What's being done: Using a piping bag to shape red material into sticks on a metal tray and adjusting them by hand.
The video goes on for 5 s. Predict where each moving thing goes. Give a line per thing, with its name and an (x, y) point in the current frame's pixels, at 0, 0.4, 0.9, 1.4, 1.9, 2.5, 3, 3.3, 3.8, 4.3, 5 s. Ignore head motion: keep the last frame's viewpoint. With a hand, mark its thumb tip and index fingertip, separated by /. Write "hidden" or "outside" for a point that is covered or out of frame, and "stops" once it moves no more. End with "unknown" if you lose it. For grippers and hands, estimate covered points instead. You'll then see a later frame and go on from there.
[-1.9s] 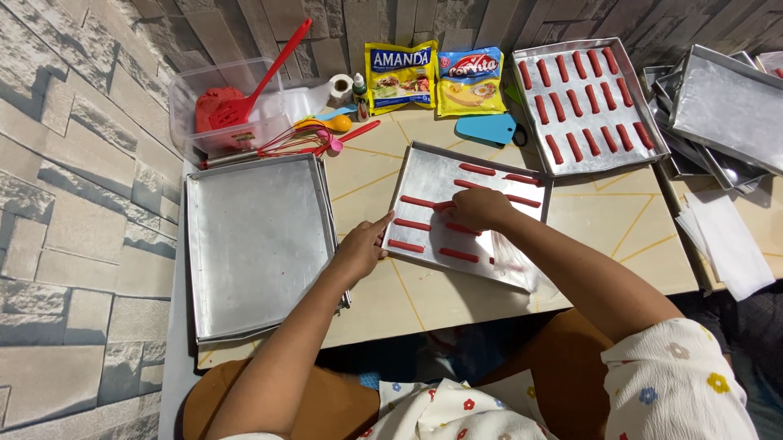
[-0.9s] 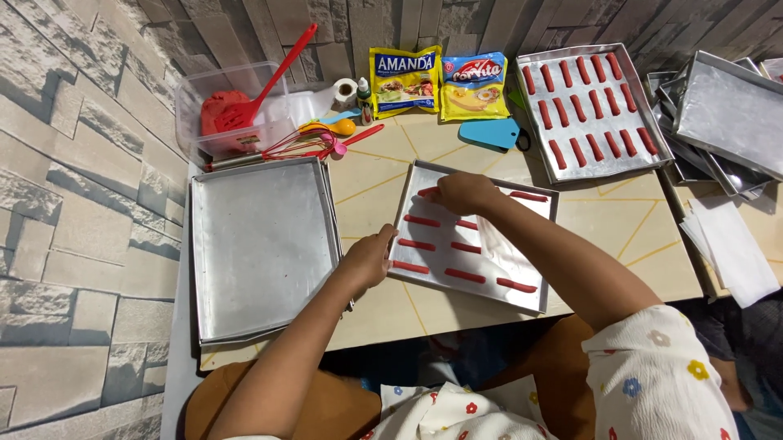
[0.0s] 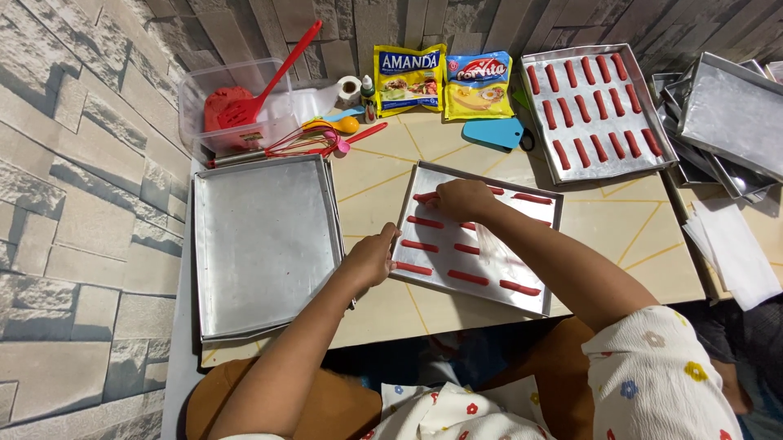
clear piping bag with red dough: (482, 227) (489, 229) (497, 231) (503, 234) (508, 234) (513, 230) (504, 206) (488, 209) (485, 211) (489, 211) (502, 212)
right hand: (436, 203)/(444, 204) (445, 205)/(451, 206) (449, 206)/(458, 207) (456, 209)/(466, 208) (460, 211)/(470, 211) (464, 212)/(475, 213) (453, 185)/(467, 179) (446, 181)/(456, 183) (443, 183)/(450, 187) (448, 183)/(454, 188) (455, 188)/(465, 190)

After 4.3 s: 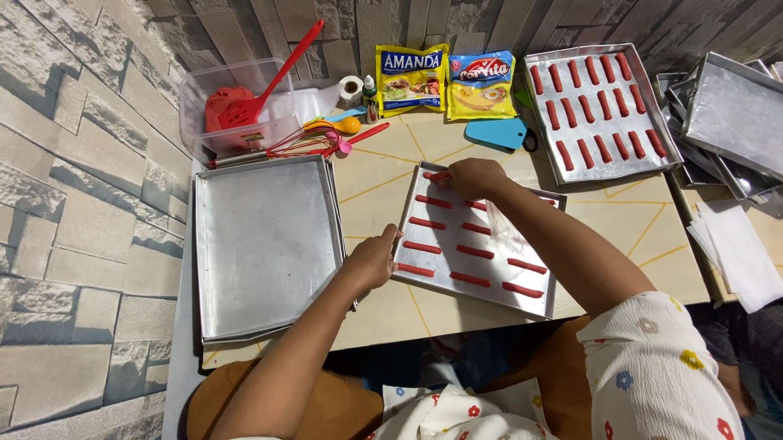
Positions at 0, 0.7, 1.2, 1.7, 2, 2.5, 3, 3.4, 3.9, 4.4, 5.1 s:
metal baking tray with red dough sticks: (480, 240) (478, 239) (477, 238) (478, 239) (478, 238) (474, 229) (473, 227) (475, 227) (468, 222) (455, 222) (477, 215)
clear piping bag with red dough: (492, 208) (505, 209) (511, 211) (517, 213) (521, 211) (569, 197) (590, 190) (640, 197) (598, 196) (551, 194) (601, 185)
left hand: (395, 270)/(397, 238) (394, 269)/(396, 237) (393, 268)/(396, 236) (393, 268)/(395, 236) (393, 267)/(395, 236) (386, 247)/(394, 221) (393, 241)/(401, 230) (428, 275)/(421, 280) (425, 258)/(408, 251) (393, 228)/(381, 211) (515, 344)/(508, 364)
right hand: (450, 180)/(456, 186) (458, 185)/(467, 187) (464, 186)/(476, 190) (464, 190)/(480, 193) (469, 191)/(486, 195) (543, 184)/(543, 169) (581, 177)/(587, 161) (633, 167)/(634, 147) (600, 178)/(601, 148) (560, 195)/(559, 158) (607, 157)/(589, 158)

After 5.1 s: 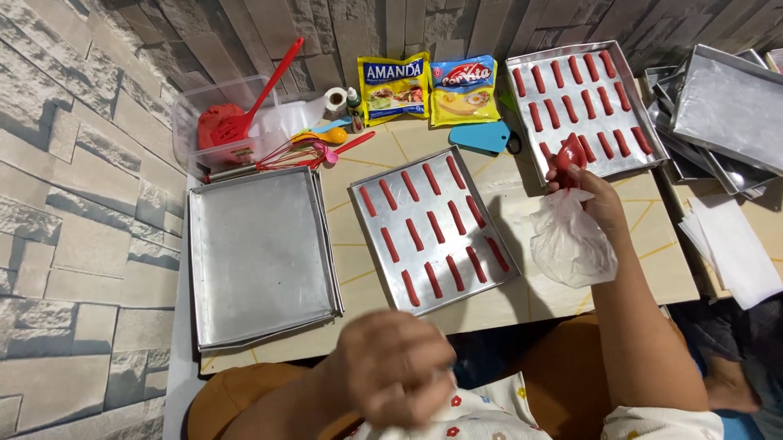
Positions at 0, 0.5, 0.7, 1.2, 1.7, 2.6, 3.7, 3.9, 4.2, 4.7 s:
clear piping bag with red dough: (569, 196) (559, 196) (557, 198) (551, 202) (480, 221) (412, 302) (405, 307) (409, 301) (414, 294) (405, 280)
left hand: (452, 365)/(442, 386) (483, 412)/(499, 431) (505, 435)/outside (490, 433)/(485, 439) (371, 278)/(392, 271) (414, 285)/(424, 274) (407, 282)/(390, 253) (401, 276)/(386, 257) (413, 290)/(383, 246) (383, 267)/(390, 254)
right hand: (573, 167)/(556, 169) (564, 169)/(550, 170) (563, 173)/(545, 169) (555, 178)/(538, 171) (489, 232)/(483, 197) (423, 325)/(412, 278) (409, 318)/(410, 322) (418, 306)/(417, 310) (425, 294)/(419, 297) (418, 290)/(407, 299)

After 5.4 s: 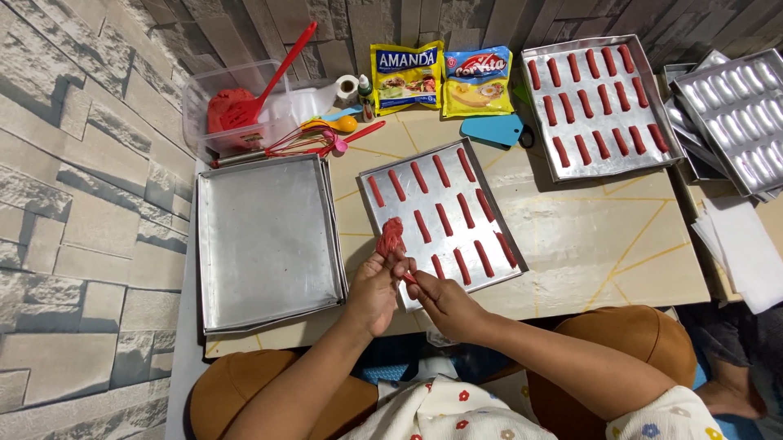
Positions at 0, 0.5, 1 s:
clear piping bag with red dough: (404, 269) (387, 259) (377, 256)
left hand: (393, 252)/(403, 255) (384, 240)/(380, 241) (370, 234)/(369, 231)
right hand: (411, 287)/(414, 301) (402, 291)/(407, 303) (401, 296)/(400, 311)

